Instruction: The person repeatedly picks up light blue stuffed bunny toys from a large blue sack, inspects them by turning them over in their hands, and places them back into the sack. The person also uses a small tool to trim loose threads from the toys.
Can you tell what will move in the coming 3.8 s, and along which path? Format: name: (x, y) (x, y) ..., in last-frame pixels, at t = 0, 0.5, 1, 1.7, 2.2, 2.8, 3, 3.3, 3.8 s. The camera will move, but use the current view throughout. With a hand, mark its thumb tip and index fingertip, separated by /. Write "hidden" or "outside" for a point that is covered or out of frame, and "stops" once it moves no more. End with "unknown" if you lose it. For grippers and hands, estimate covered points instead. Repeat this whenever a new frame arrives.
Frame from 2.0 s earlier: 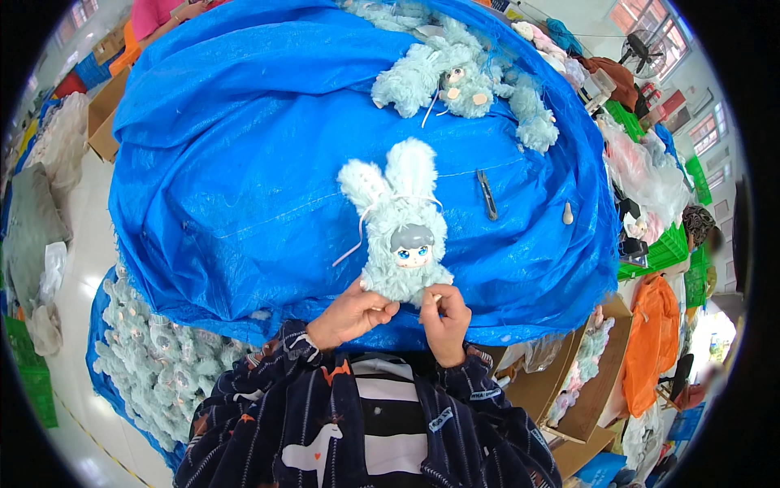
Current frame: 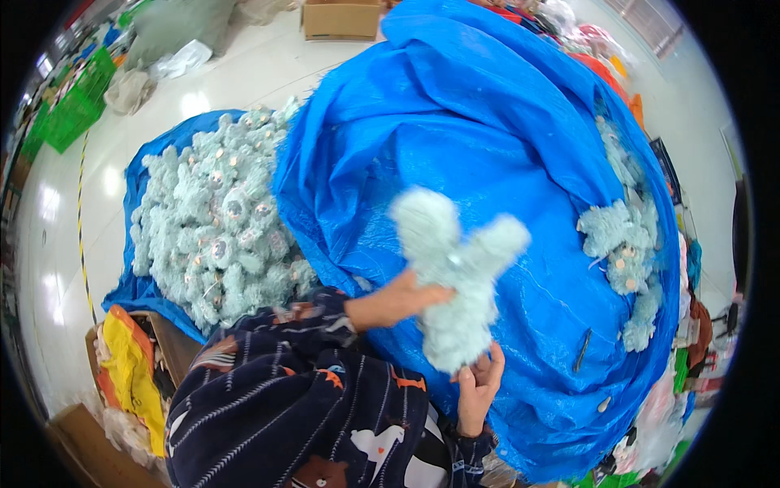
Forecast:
dark metal thread snips: (583, 350) (583, 350) (583, 349) (602, 400) (630, 388) (669, 368) (666, 385) (699, 377) (624, 411)
large blue tarp sack: (481, 232) (481, 232) (481, 232) (509, 248) (492, 251) (482, 243) (482, 247) (497, 251) (497, 252)
left hand: (442, 299)/(455, 280) (336, 178)/(351, 161) (468, 263)/(488, 243) (444, 265)/(439, 253) (366, 330)/(356, 319) (278, 295)/(264, 293) (271, 288)/(261, 282) (334, 274)/(339, 265) (416, 311)/(427, 309)
right hand: (463, 369)/(485, 344) (553, 363)/(563, 359) (575, 362)/(579, 363) (595, 407)/(599, 402) (621, 403)/(610, 403) (661, 372)/(653, 369) (661, 387)/(656, 383) (689, 382)/(687, 375) (619, 415)/(613, 420)

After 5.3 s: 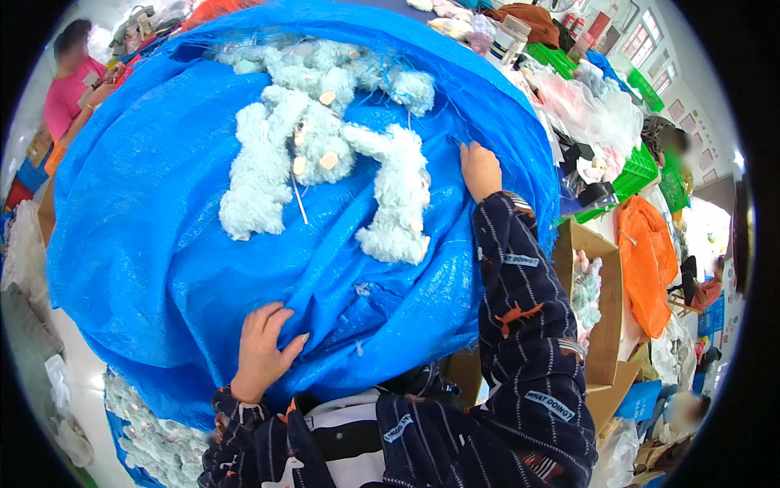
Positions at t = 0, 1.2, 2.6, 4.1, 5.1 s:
light blue plush bunny: (397, 195) (397, 195) (397, 195) (352, 297) (349, 290)
dark metal thread snips: (458, 144) (436, 143) hidden hidden hidden
large blue tarp sack: (305, 213) (270, 160) (257, 213) (237, 235) (237, 235)
left hand: (300, 338)/(289, 317) (288, 355)/(279, 355) (299, 360)/(287, 364) (347, 356)/(343, 317) (338, 342)/(324, 298)
right hand: (460, 147)/(469, 155) (381, 53)/(382, 69) (419, 262)/(424, 210) (377, 300)/(374, 284) (365, 293)/(355, 276)

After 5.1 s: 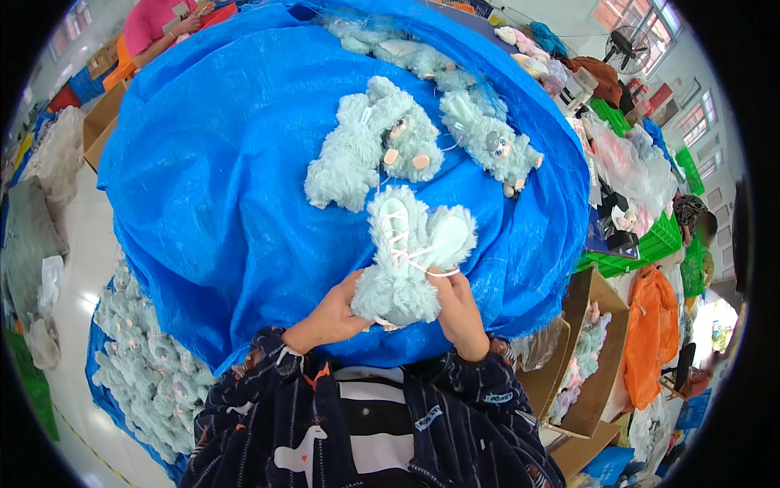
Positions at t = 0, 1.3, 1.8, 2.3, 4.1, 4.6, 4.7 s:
light blue plush bunny: (402, 274) (379, 231) (381, 225) (373, 209) (363, 283) (637, 316) (644, 320)
left hand: (381, 318)/(379, 275) (384, 283)/(384, 248) (385, 270)/(386, 244) (381, 248)/(386, 230) (313, 252)/(342, 244) (341, 241)/(350, 232) (337, 234)/(343, 223)
right hand: (424, 278)/(416, 262) (405, 293)/(413, 283) (434, 269)/(427, 274) (405, 307)/(409, 305) (422, 301)/(417, 296) (616, 358)/(619, 337) (621, 355)/(623, 333)

